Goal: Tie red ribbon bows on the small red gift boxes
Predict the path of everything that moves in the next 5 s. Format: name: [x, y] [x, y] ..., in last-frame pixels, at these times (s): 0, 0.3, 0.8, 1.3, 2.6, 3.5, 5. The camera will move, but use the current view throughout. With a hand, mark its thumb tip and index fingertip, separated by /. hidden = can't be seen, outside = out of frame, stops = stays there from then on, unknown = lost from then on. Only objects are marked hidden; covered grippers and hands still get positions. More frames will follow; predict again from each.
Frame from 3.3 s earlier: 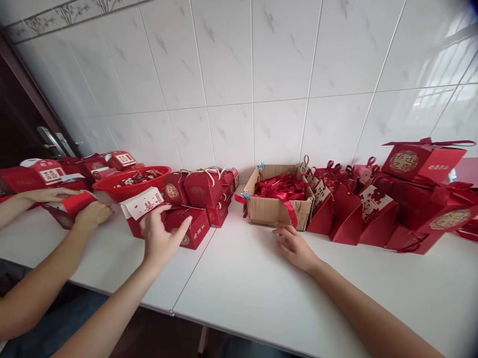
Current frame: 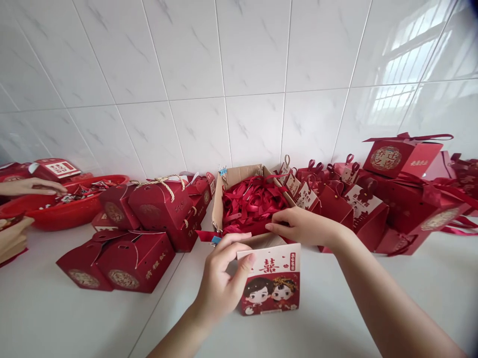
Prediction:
gift box with cartoon wedding couple: [270, 279] [270, 280] [271, 287] [270, 297] [266, 300] [244, 258] [250, 270]
red satin ribbon: hidden hidden hidden hidden hidden [289, 189] [239, 250]
left hand: [252, 258]/[256, 263] [253, 257]/[256, 264] [252, 265]/[259, 265] [254, 273]/[261, 273] [251, 274]/[259, 277] [230, 233]/[234, 240] [233, 248]/[239, 250]
right hand: [268, 227]/[279, 240] [301, 174]/[297, 168] [251, 221]/[242, 209] [251, 211]/[242, 210] [249, 233]/[243, 227] [294, 181]/[303, 158] [239, 258]/[241, 248]

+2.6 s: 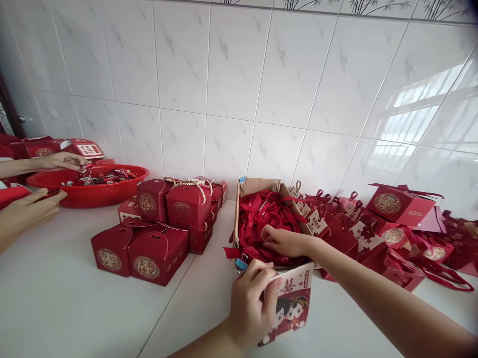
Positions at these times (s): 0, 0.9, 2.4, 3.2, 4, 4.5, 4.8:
gift box with cartoon wedding couple: [288, 304] [264, 266] [277, 275] [276, 274] [268, 271] stops
red satin ribbon: hidden [321, 212] [275, 254] [293, 267] [282, 262] [277, 260] [276, 260]
cardboard box of red ribbons: [267, 225] [265, 215] stops
left hand: [275, 279]/[281, 284] [255, 241]/[255, 247] [264, 253]/[267, 255] [271, 254]/[263, 244] [261, 243]/[254, 235] [261, 241]/[256, 240] [261, 242]/[256, 240]
right hand: [267, 245]/[258, 239] [328, 207]/[334, 191] [278, 259]/[274, 254] [288, 257]/[286, 261] [278, 260]/[280, 259] [270, 248]/[272, 251] [271, 248]/[273, 249]

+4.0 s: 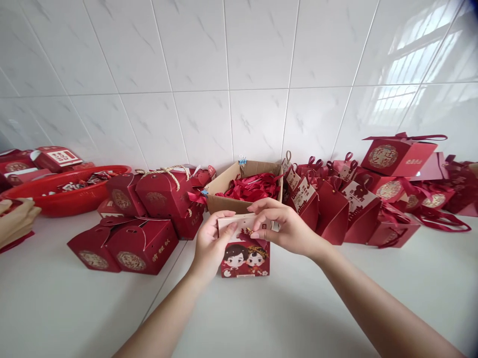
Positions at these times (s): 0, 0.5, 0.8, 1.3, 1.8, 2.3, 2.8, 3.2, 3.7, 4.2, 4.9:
red satin ribbon: [258, 238] [256, 236] [255, 236] [254, 237] [248, 233] [250, 231] [250, 232] [248, 234] [246, 237] [248, 239] [251, 237]
left hand: [237, 222]/[233, 215] [239, 220]/[237, 220] [239, 221]/[237, 220] [239, 222]/[237, 219] [239, 224]/[238, 223] [239, 224]/[238, 221] [240, 224]/[239, 222] [238, 224]/[236, 225] stops
right hand: [253, 236]/[255, 235] [248, 226]/[249, 228] [249, 225]/[251, 226] [249, 225]/[251, 227] [248, 223]/[254, 218] [252, 225]/[245, 221] [254, 224]/[243, 224] [250, 222]/[248, 220] [247, 222]/[247, 227] stops

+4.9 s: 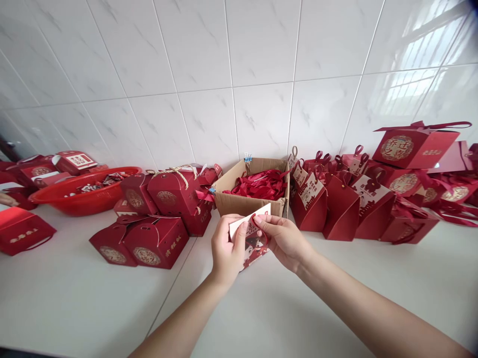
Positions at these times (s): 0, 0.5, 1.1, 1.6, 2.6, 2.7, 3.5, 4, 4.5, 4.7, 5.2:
gift box with cartoon wedding couple: [253, 240] [250, 243] [251, 244] [251, 244] [250, 243] [250, 243] [251, 247] [250, 247] [253, 249] [256, 249] [260, 247]
left hand: [245, 223]/[245, 222] [240, 220]/[239, 220] [241, 220]/[237, 212] [245, 227]/[251, 228] [243, 220]/[225, 199] [246, 221]/[227, 199] [250, 222]/[247, 222] [249, 222]/[246, 224] [249, 224]/[247, 226] [254, 231]/[250, 225] [262, 237]/[240, 218]
right hand: [254, 217]/[256, 223] [251, 224]/[246, 228] [258, 224]/[246, 228] [259, 229]/[246, 235] [258, 222]/[253, 230] [259, 220]/[254, 226] [259, 226]/[254, 231] [258, 224]/[251, 230] [258, 221]/[257, 216] [258, 225]/[255, 221] [259, 225]/[261, 225]

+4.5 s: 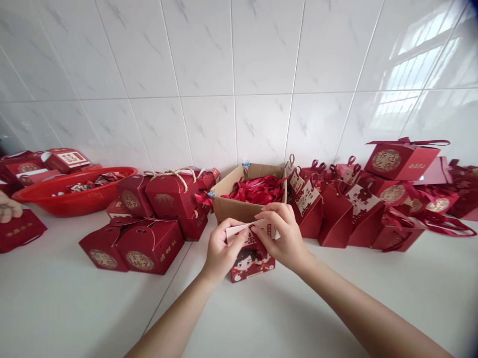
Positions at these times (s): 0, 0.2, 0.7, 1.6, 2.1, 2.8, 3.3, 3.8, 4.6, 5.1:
gift box with cartoon wedding couple: [252, 254] [255, 254] [258, 252] [258, 250] [266, 244] [257, 256] [256, 256] [250, 249] stops
red satin ribbon: [258, 244] [255, 234] [256, 234] [249, 233] [247, 219] [248, 231] stops
left hand: [249, 229]/[246, 231] [253, 236]/[249, 230] [261, 243]/[239, 222] [248, 234]/[241, 217] [235, 216]/[229, 214] [241, 222]/[250, 221] [238, 247]/[250, 219] [243, 241]/[249, 234] [245, 234]/[251, 226] [240, 228]/[251, 222]
right hand: [258, 226]/[256, 221] [257, 230]/[255, 226] [259, 230]/[260, 230] [261, 228]/[262, 227] [270, 221]/[272, 221] [261, 234]/[258, 232] [261, 234]/[260, 238] stops

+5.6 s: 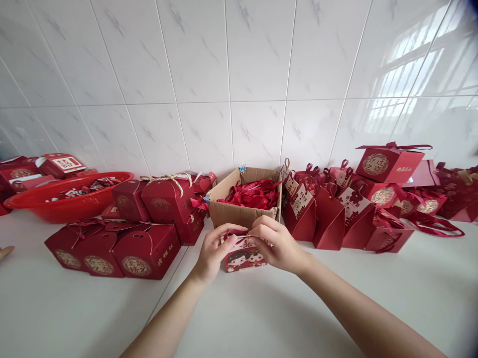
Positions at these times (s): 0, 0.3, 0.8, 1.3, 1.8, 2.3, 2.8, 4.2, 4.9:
gift box with cartoon wedding couple: [244, 253] [245, 252] [246, 252] [245, 253] [244, 253] [246, 251] [246, 252] [323, 261] [451, 249]
red satin ribbon: [237, 236] [236, 238] [235, 240] [235, 241] [235, 239] [234, 231] [234, 230] [325, 228] [465, 218]
left hand: [238, 235]/[245, 231] [243, 244]/[243, 233] [245, 241]/[244, 236] [244, 241]/[245, 241] [243, 239]/[244, 239] [244, 235]/[238, 223] [243, 234]/[234, 223] [239, 230]/[234, 220] [247, 235]/[238, 221]
right hand: [254, 239]/[251, 244] [254, 238]/[252, 240] [249, 240]/[245, 227] [249, 241]/[245, 237] [250, 239]/[247, 239] [248, 237]/[243, 226] [247, 236]/[244, 234] [333, 239]/[335, 236] [469, 223]/[473, 223]

